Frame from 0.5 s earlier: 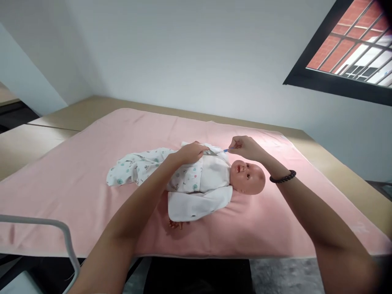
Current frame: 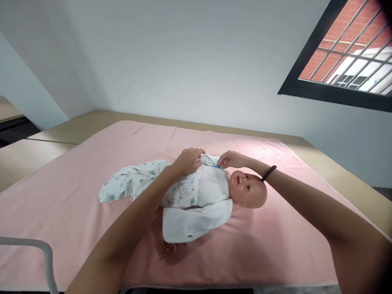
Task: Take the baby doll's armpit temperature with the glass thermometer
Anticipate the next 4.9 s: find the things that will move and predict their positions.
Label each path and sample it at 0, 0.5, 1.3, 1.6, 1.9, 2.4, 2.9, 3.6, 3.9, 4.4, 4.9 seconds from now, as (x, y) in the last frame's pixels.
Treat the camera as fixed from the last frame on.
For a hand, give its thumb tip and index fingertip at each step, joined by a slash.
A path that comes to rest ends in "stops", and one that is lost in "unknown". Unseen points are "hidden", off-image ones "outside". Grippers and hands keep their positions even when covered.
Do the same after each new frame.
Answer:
glass thermometer with blue end: (215, 167) (222, 168) (224, 173) (224, 173) (224, 173) hidden hidden hidden hidden hidden hidden
white patterned baby onesie: (184, 192) (184, 192) (184, 192) (184, 192) (184, 191) (184, 188) (185, 189) (185, 192) (186, 192) (191, 193) (196, 193)
left hand: (200, 160)/(205, 155) (200, 155)/(198, 160) (200, 159)/(200, 160) (196, 155)/(197, 159) (190, 161)/(183, 165) (186, 154)/(185, 156) (189, 167)/(186, 163) (178, 172)/(182, 169) (167, 175)/(170, 176) unknown
right hand: (222, 169)/(219, 167) (229, 171)/(220, 169) (235, 169)/(227, 169) unknown

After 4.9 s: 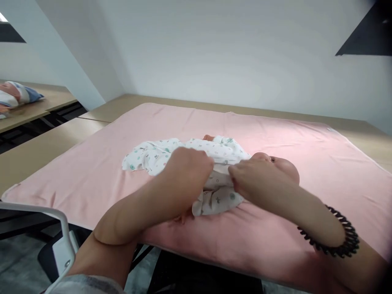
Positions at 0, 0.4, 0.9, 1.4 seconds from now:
left hand: (198, 182)/(201, 184) (192, 147)/(195, 145) (214, 136)/(216, 139) (209, 136)/(210, 144)
right hand: (230, 180)/(239, 188) (252, 147)/(256, 151) (264, 134)/(249, 138) (236, 135)/(227, 137)

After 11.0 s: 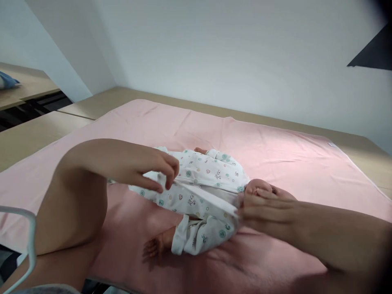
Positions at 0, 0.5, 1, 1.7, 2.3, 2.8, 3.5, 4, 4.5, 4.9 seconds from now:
glass thermometer with blue end: hidden hidden hidden (227, 165) (268, 135) hidden hidden hidden hidden (336, 114)
left hand: (169, 196)/(170, 200) (167, 203)/(174, 193) unknown
right hand: (279, 279)/(239, 224) (262, 247)/(238, 217) (244, 207)/(238, 186) (241, 168)/(231, 167) (292, 127)/(291, 121) unknown

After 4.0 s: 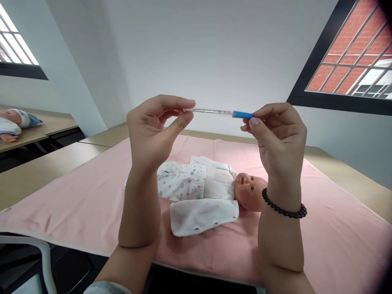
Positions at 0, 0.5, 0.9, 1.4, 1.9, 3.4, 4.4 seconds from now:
glass thermometer with blue end: (222, 113) (225, 118) (254, 129) (258, 119) (304, 111) (266, 152) (262, 175)
left hand: (195, 115)/(195, 107) (199, 112)/(197, 111) (158, 89)/(174, 100) (174, 100)/(181, 110) (197, 151)/(190, 159) (203, 161)/(205, 153) (192, 157)/(196, 157)
right hand: (252, 121)/(257, 118) (255, 121)/(256, 116) (284, 120)/(279, 123) (262, 134)/(265, 135) (298, 126)/(297, 126) (273, 149)/(276, 152) (224, 178)/(214, 169)

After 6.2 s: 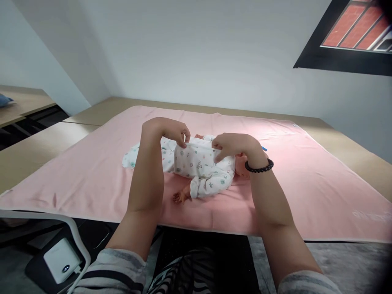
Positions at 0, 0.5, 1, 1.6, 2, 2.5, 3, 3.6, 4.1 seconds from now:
left hand: (186, 145)/(186, 143) (214, 153)/(215, 147) (227, 163)/(231, 157) (229, 162)/(230, 157) (226, 160)/(227, 156) (225, 159)/(226, 158) unknown
right hand: (216, 162)/(218, 154) (233, 158)/(231, 153) (234, 160)/(235, 155) (236, 156)/(235, 156) (233, 157)/(235, 155) (234, 157)/(235, 155) (233, 160)/(235, 155) (232, 160)/(231, 156) (232, 158)/(231, 156)

